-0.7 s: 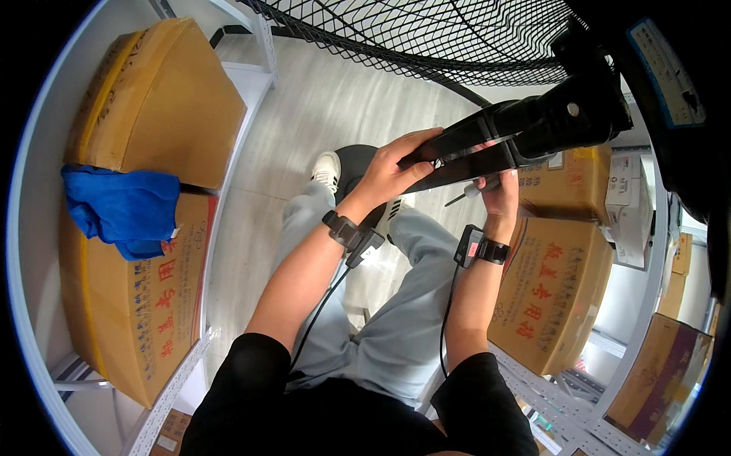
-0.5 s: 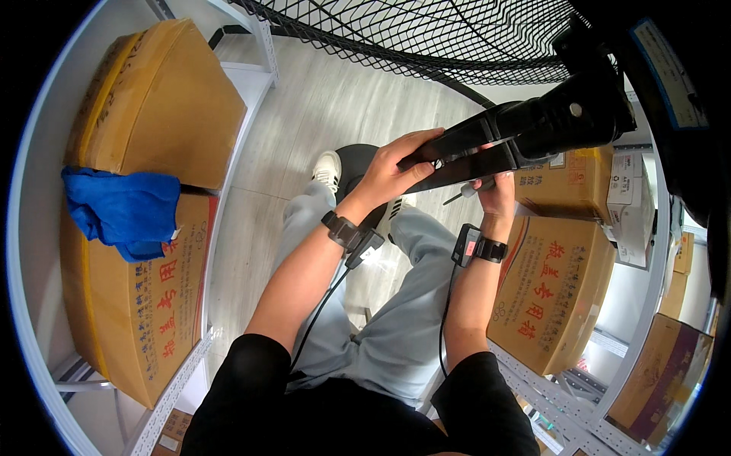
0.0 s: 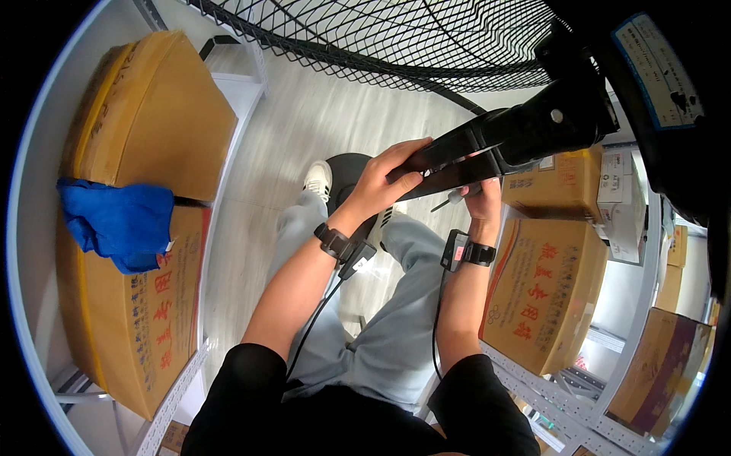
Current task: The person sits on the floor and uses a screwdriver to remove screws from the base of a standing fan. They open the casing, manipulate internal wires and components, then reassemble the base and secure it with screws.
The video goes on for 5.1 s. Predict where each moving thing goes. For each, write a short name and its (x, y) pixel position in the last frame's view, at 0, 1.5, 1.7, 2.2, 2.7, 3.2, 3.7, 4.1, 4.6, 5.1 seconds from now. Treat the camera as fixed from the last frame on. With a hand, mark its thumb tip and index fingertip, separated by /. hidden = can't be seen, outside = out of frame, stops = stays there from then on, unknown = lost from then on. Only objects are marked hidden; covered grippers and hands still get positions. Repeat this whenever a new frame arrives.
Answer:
black standing fan: (485, 141) (494, 151) (487, 151) (473, 143) (459, 134) (441, 123) (433, 123) (419, 123) (379, 109) (362, 102)
gray-handled screwdriver: (455, 196) (455, 197) (455, 197) (442, 213) (434, 218) (428, 222) (426, 224) (426, 210) (418, 212) (414, 208)
left hand: (421, 177)/(426, 143) (430, 179)/(440, 146) (425, 173)/(435, 143) (419, 170)/(426, 147) (409, 171)/(416, 149) (397, 166)/(402, 149) (388, 160)/(402, 155) (380, 157)/(393, 159) (365, 160)/(369, 142) (370, 157)/(371, 137)
right hand: (487, 171)/(471, 164) (487, 176)/(478, 157) (486, 175)/(473, 164) (458, 177)/(438, 180) (439, 180)/(424, 184) (429, 177)/(419, 164) (426, 178)/(417, 163) (432, 167)/(410, 175) (418, 169)/(404, 177) (412, 166)/(402, 178)

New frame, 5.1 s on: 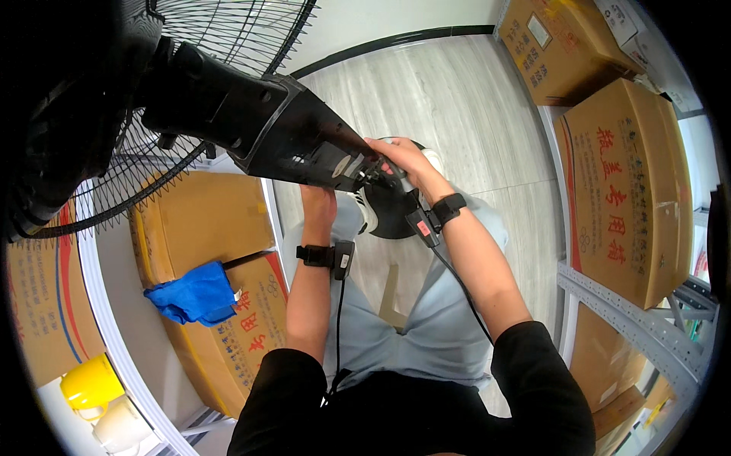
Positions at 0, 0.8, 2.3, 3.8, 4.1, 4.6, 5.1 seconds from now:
black standing fan: (280, 131) (271, 132) (427, 66) (394, 72) (363, 82) (318, 97) (312, 93)
gray-handled screwdriver: (399, 176) (398, 178) (421, 163) (409, 167) (404, 154) stops
left hand: (312, 166)/(313, 146) (357, 182)/(344, 160) (389, 175)/(362, 152) (372, 170)/(330, 142) (367, 171)/(323, 142) (349, 156)/(318, 137) (350, 156)/(315, 140)
right hand: (367, 142)/(372, 156) (367, 140)/(365, 152) (411, 130)/(408, 123) (402, 122)/(394, 115) (387, 120)/(393, 116) (358, 125)/(353, 113) (358, 120)/(347, 106)

